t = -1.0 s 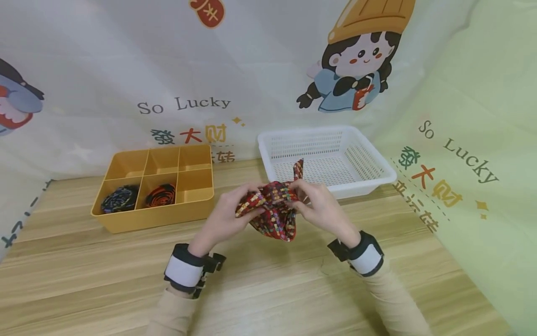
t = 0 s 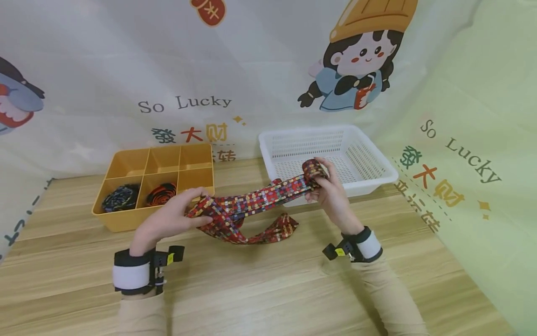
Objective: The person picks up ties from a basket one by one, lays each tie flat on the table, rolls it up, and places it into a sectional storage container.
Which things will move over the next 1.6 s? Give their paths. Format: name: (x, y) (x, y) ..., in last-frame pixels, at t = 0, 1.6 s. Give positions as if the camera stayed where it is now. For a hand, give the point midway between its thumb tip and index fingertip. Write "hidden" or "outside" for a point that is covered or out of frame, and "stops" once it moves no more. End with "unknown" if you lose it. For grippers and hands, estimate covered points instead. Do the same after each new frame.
red multicolored patterned tie: (239, 207) (256, 216)
left hand: (212, 207) (191, 225)
right hand: (304, 169) (344, 166)

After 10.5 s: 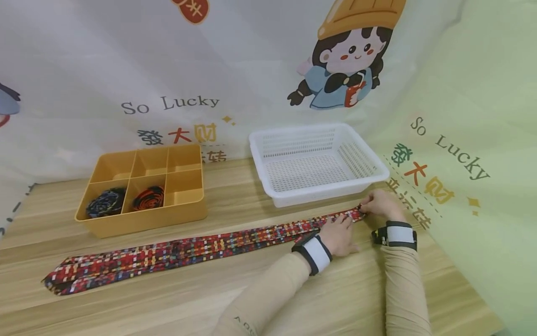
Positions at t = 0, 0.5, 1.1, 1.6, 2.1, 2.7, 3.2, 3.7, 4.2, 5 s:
red multicolored patterned tie: (208, 246) (207, 246) (206, 246) (204, 246) (204, 247) (202, 248) (200, 248) stops
left hand: (345, 231) (345, 234) (348, 232) (346, 231) (341, 232) (338, 231) (322, 219) (329, 215) (328, 216) (322, 221)
right hand: (348, 206) (342, 210) (343, 206) (340, 211) (337, 201) (337, 206) (333, 205) (330, 211) (328, 211) (325, 216)

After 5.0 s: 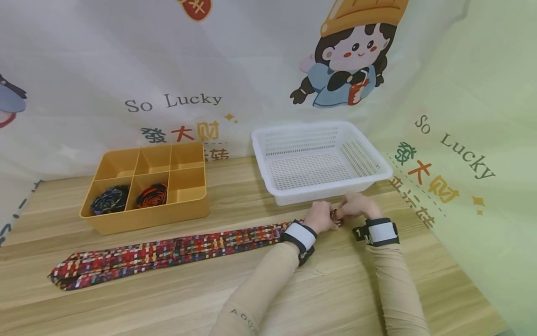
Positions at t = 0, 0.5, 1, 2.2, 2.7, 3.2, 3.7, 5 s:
red multicolored patterned tie: (200, 245) (197, 246) (197, 246) (191, 247) (190, 248) (188, 249) (186, 249) (180, 249)
left hand: (324, 220) (320, 220) (318, 220) (312, 229) (310, 228) (307, 220) (300, 223) (292, 224)
right hand: (328, 215) (319, 200) (319, 216) (310, 214) (312, 216) (307, 216) (300, 218) (289, 219)

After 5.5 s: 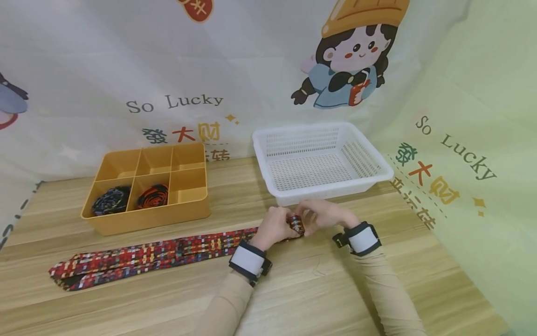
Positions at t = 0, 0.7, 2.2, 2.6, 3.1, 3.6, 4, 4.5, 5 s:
left hand: (289, 225) (284, 223) (272, 231) (272, 230) (266, 225) (272, 224) (269, 225) (266, 226) (265, 225)
right hand: (291, 222) (286, 224) (284, 219) (281, 225) (280, 222) (276, 224) stops

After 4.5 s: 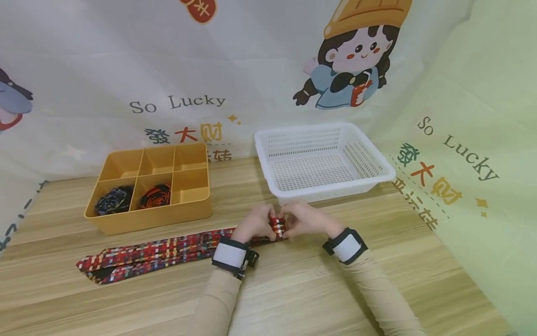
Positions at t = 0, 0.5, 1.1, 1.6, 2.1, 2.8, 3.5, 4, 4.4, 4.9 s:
red multicolored patterned tie: (190, 247) (190, 247) (191, 247) (191, 247) (196, 248) (197, 246) (198, 246) (201, 244) (204, 243) (206, 242)

